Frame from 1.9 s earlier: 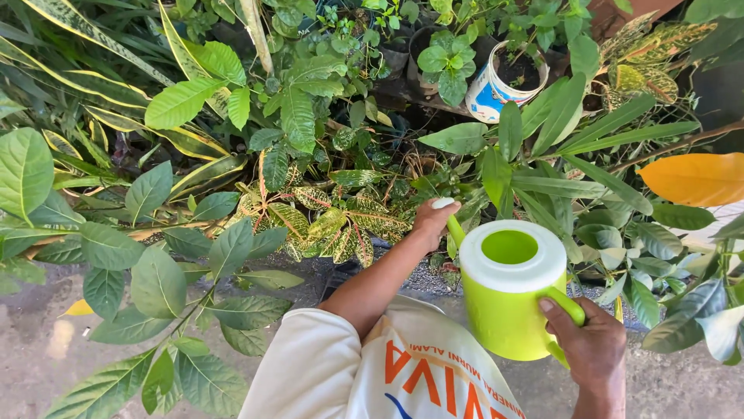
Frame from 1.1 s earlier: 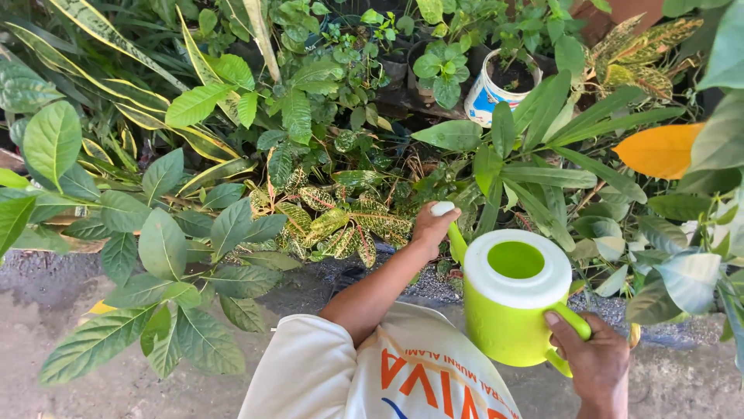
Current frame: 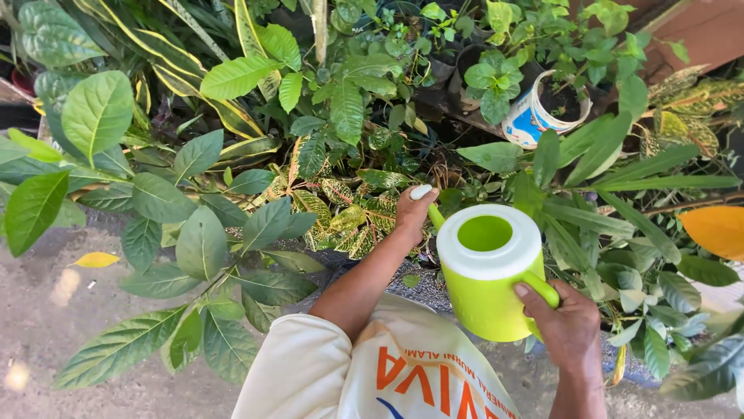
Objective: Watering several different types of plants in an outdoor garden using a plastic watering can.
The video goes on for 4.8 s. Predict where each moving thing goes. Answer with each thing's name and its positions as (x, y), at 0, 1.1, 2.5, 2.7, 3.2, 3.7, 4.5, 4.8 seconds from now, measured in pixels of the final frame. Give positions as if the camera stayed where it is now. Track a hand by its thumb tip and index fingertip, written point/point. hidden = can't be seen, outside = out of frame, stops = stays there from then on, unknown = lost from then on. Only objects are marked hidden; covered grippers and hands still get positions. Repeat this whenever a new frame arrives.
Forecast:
lime green watering can with white top: (492, 267) (513, 297) (461, 260) (478, 272) (500, 291) (463, 269) (423, 241) (452, 253)
left hand: (436, 191)/(424, 186) (452, 214)/(430, 203) (395, 190)/(376, 186) (409, 198)/(388, 191) (430, 213)/(406, 204) (392, 201)/(375, 196) (356, 185)/(344, 186) (384, 186)/(367, 182)
right hand: (521, 289)/(528, 305) (550, 328)/(554, 338) (494, 285)/(500, 291) (516, 300)/(521, 304) (539, 321)/(544, 327) (498, 292)/(503, 297) (448, 259)/(454, 257) (486, 277)/(493, 284)

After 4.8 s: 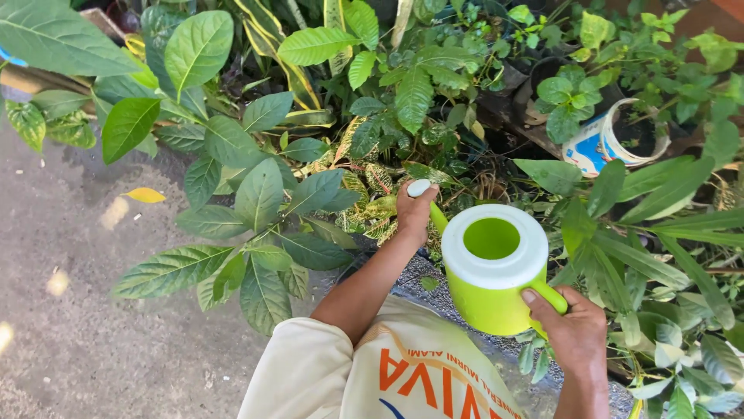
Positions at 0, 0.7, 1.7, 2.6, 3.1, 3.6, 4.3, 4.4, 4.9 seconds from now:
lime green watering can with white top: (494, 265) (553, 329) (532, 234) (549, 324) (575, 393) (556, 353) (540, 334) (545, 345) (562, 412)
left hand: (436, 187)/(419, 180) (503, 227)/(482, 211) (485, 155)/(471, 154) (511, 222)/(492, 207) (539, 282)/(523, 262) (525, 255)/(512, 242) (537, 246)/(521, 231) (548, 254)/(532, 238) (579, 301)/(564, 274)
right hand: (529, 295)/(534, 304) (590, 373)/(593, 386) (563, 248)/(565, 261) (582, 367)/(582, 377) outside (588, 396)/(587, 404) (558, 377)/(555, 382) (559, 394)/(557, 398) outside

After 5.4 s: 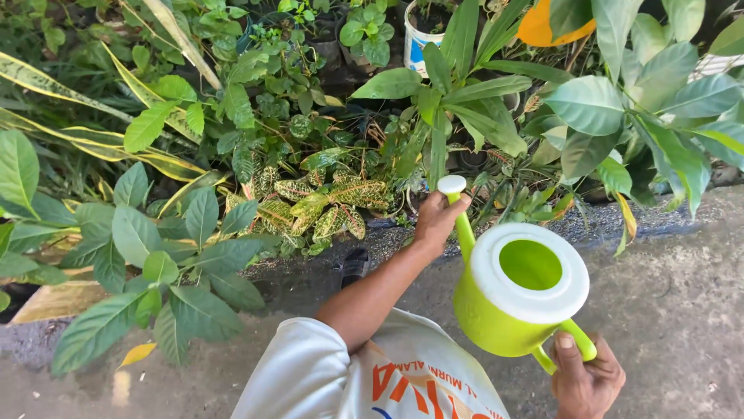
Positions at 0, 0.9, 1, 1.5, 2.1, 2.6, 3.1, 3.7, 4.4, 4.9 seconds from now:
lime green watering can with white top: (521, 286) (488, 219) (479, 209) (464, 197) (476, 207) (447, 193) (415, 157) (394, 125) (337, 115) (292, 179)
left hand: (467, 201)/(463, 191) (440, 171)/(440, 173) (434, 165)/(435, 167) (422, 157)/(424, 158) (413, 126)/(422, 132) (384, 88)/(396, 95) (366, 26)/(377, 40) (282, 79)/(287, 76) (338, 159)/(338, 163) (268, 208)/(259, 214)
right hand: (567, 337)/(562, 343) (512, 225)/(515, 233) (499, 212)/(504, 219) (481, 195)/(484, 201) (522, 253)/(520, 259) (519, 201)/(488, 193) (435, 204)/(424, 192) (410, 127)/(396, 117) (387, 133)/(358, 131) (351, 154)/(353, 137)

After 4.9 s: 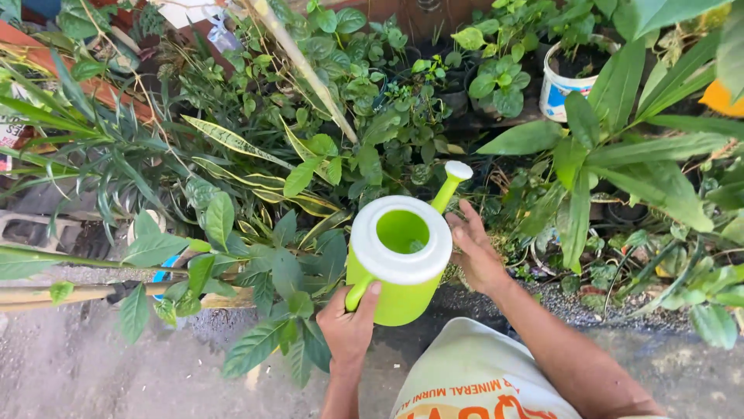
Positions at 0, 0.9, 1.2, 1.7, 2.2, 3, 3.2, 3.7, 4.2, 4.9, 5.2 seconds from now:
lime green watering can with white top: (398, 256) (376, 271) (380, 249) (390, 235) (384, 252) (381, 268) (384, 257) (389, 241) (385, 260) (374, 284) (381, 267)
left hand: (373, 284)/(365, 288) (354, 284)/(337, 263) (362, 253)/(347, 237) (367, 241)/(354, 225) (359, 267)/(345, 247) (364, 271)/(350, 252) (368, 257)/(356, 240) (366, 252)/(354, 232) (361, 276)/(347, 257) (357, 291)/(344, 271) (365, 269)/(354, 249)
right hand: (460, 229)/(464, 203) (425, 230)/(421, 227) (417, 224)/(423, 201) (397, 251)/(402, 217) (390, 273)/(395, 233) (390, 278)/(396, 247) (395, 265)/(400, 238) (394, 258)/(402, 226) (389, 282)/(395, 237) (384, 296)/(392, 262) (391, 278)/(400, 247)

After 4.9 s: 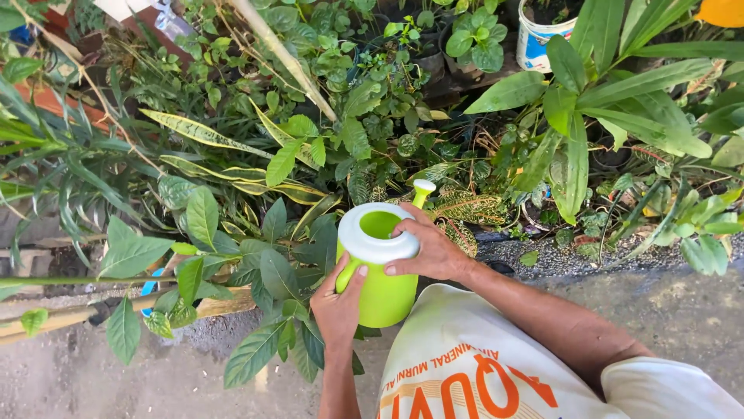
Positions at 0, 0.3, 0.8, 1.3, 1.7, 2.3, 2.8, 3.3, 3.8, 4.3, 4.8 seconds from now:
lime green watering can with white top: (378, 262) (383, 244) (391, 225) (394, 232) (390, 250) (390, 242) (392, 224) (385, 236) (373, 246) (373, 257) (380, 241)
left hand: (361, 271)/(346, 253) (366, 248)/(353, 229) (369, 236)/(356, 216) (363, 255)/(348, 236) (361, 271)/(346, 252) (369, 245)/(356, 226) (369, 230)/(356, 213) (357, 253)/(342, 235) (346, 268)/(330, 249) (349, 268)/(335, 248) (359, 244)/(347, 224)
right hand: (390, 273)/(393, 237) (395, 253)/(401, 221) (398, 243)/(405, 208) (410, 258)/(410, 189) (405, 278)/(400, 222) (408, 254)/(408, 215) (409, 239)/(410, 200) (398, 259)/(398, 217) (416, 208)/(418, 197) (431, 198)/(424, 199) (435, 189)/(430, 192)

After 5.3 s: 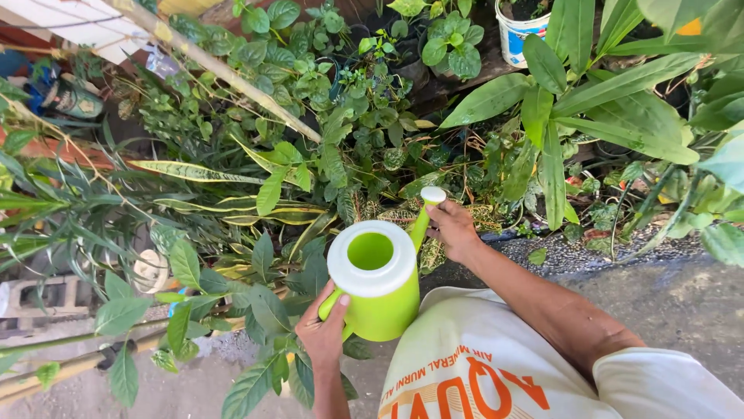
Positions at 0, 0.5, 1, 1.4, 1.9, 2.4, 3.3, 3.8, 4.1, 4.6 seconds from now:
lime green watering can with white top: (374, 277) (370, 293) (382, 286) (392, 269) (382, 268) (371, 289) (381, 276) (373, 284) (377, 300) (375, 311)
left hand: (344, 298)/(329, 280) (341, 320)/(324, 302) (355, 303)/(339, 285) (369, 278)/(355, 257) (353, 281)/(338, 263) (339, 312)/(322, 294) (355, 292)/(341, 273) (344, 304)/(329, 287) (349, 328)/(331, 310) (347, 332)/(330, 317)
right hand: (429, 207)/(425, 205) (421, 215)/(418, 212) (433, 216)/(430, 216) (444, 209)/(440, 209) (440, 204)/(438, 203) (422, 215)/(421, 209) (431, 210)/(429, 207) (421, 212)/(419, 212) (417, 221)/(414, 218) (408, 231)/(408, 233)

